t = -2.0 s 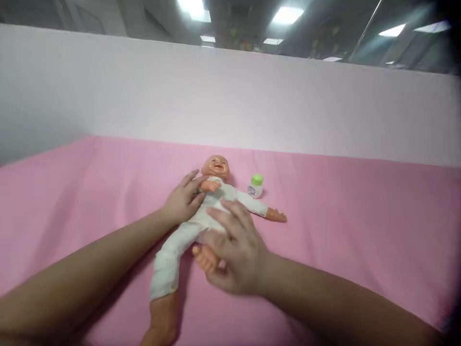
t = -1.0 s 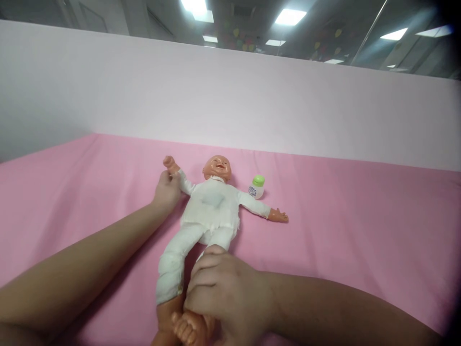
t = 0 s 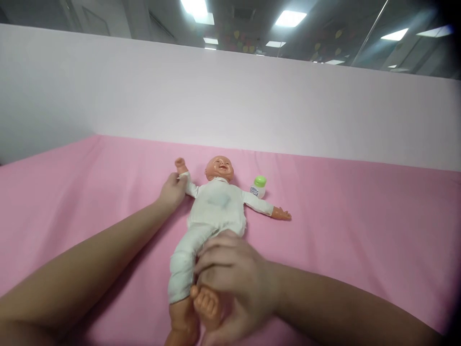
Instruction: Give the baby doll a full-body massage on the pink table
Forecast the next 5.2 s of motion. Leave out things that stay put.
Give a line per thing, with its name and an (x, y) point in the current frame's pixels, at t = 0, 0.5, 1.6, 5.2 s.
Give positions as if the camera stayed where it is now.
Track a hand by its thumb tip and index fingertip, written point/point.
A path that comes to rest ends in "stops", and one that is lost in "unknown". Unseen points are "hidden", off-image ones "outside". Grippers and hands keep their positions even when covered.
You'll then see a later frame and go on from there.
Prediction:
baby doll with white cloth body: (217, 210) (214, 209) (216, 207) (228, 214)
left hand: (187, 176)/(186, 176) (187, 175)/(186, 171) (170, 174)/(165, 171) (234, 247)/(219, 185)
right hand: outside/(205, 291) outside/(202, 311) outside/(210, 310) (245, 205)/(245, 199)

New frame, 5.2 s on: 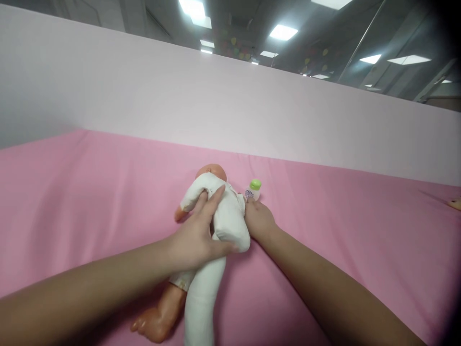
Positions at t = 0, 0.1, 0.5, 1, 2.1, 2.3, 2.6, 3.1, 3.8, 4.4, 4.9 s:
baby doll with white cloth body: (225, 217) (223, 217) (214, 204) stops
left hand: (233, 250)/(218, 188) (227, 242)/(220, 189) (206, 216)/(205, 184) (210, 217)/(208, 188) (222, 211)/(216, 192) (218, 209)/(215, 191) (219, 235)/(215, 191) (209, 226)/(215, 194) stops
right hand: (241, 208)/(240, 202) (241, 209)/(241, 205) (239, 211)/(232, 195) (216, 231)/(218, 200) (208, 232)/(220, 197) (204, 246)/(220, 197) (214, 250)/(219, 198) (219, 237)/(215, 203) (221, 230)/(220, 197) stops

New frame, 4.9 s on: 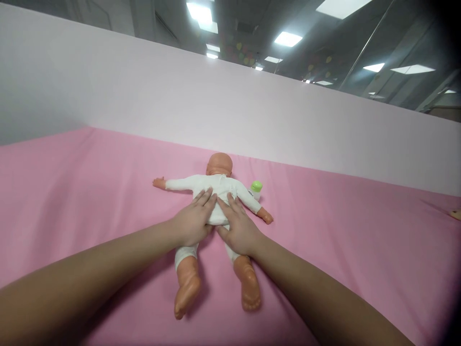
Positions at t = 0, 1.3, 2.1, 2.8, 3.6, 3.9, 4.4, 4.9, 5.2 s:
baby doll with white cloth body: (217, 203) (216, 209) (217, 212) (217, 212) (218, 213) (217, 219) stops
left hand: (210, 223)/(216, 194) (211, 222)/(212, 226) (214, 220)/(217, 220) (213, 219)/(218, 216) (212, 219)/(220, 210) (214, 215)/(215, 218) (213, 216)/(220, 211) (213, 215)/(221, 206) (213, 215)/(221, 205)
right hand: (220, 227)/(220, 198) (223, 225)/(219, 223) (221, 226)/(220, 222) (221, 224)/(218, 215) (221, 223)/(218, 206) (223, 221)/(219, 219) (224, 218)/(219, 209) (225, 218)/(220, 203) (224, 217)/(219, 204)

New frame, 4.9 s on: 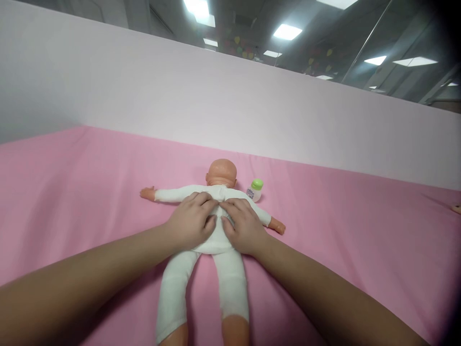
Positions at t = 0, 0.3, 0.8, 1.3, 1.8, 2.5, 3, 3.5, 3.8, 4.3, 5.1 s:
baby doll with white cloth body: (218, 218) (217, 219) (218, 219) (218, 219) (218, 218) (218, 218) (218, 218) (218, 218) (218, 217) (213, 216) (207, 214)
left hand: (212, 215)/(221, 206) (213, 216)/(221, 205) (213, 216)/(222, 200) (214, 215)/(223, 198) (215, 218)/(223, 199) (216, 220)/(223, 198) (216, 220)/(222, 198) (215, 220)/(221, 198) (215, 217)/(221, 198) (202, 198)/(200, 198) (204, 193)/(202, 196)
right hand: (225, 218)/(219, 203) (225, 218)/(219, 204) (225, 218)/(221, 200) (224, 217)/(221, 198) (223, 219)/(222, 198) (223, 221)/(221, 198) (222, 222)/(220, 198) (221, 221)/(221, 197) (221, 220)/(221, 196) (225, 213)/(227, 193) (221, 214)/(220, 201)

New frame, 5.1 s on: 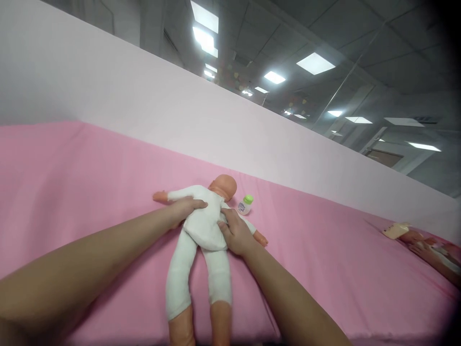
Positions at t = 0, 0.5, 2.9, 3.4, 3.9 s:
baby doll with white cloth body: (209, 220) (217, 230) hidden (232, 221) (226, 220)
left hand: (209, 201)/(203, 204) (221, 219)/(218, 222) unknown

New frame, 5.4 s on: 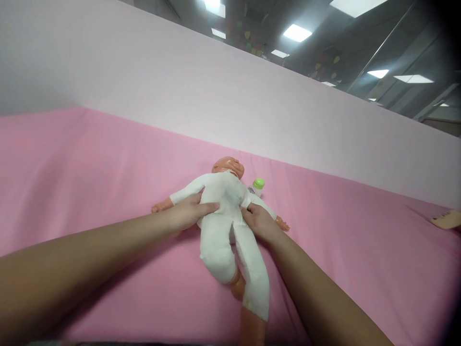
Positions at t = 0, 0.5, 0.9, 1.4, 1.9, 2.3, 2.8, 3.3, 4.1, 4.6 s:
baby doll with white cloth body: (225, 205) (226, 204) (224, 207) (224, 208) (224, 206) (221, 205) (222, 204) (222, 203) (208, 220) (210, 217)
left hand: (221, 203)/(220, 199) (218, 204)/(212, 193) (214, 250)/(222, 196) (194, 256)/(222, 201) (212, 245)/(223, 198) (200, 248)/(219, 197) (212, 219)/(219, 198) (224, 219)/(220, 197) (214, 200)/(197, 208) (215, 150)/(215, 160)

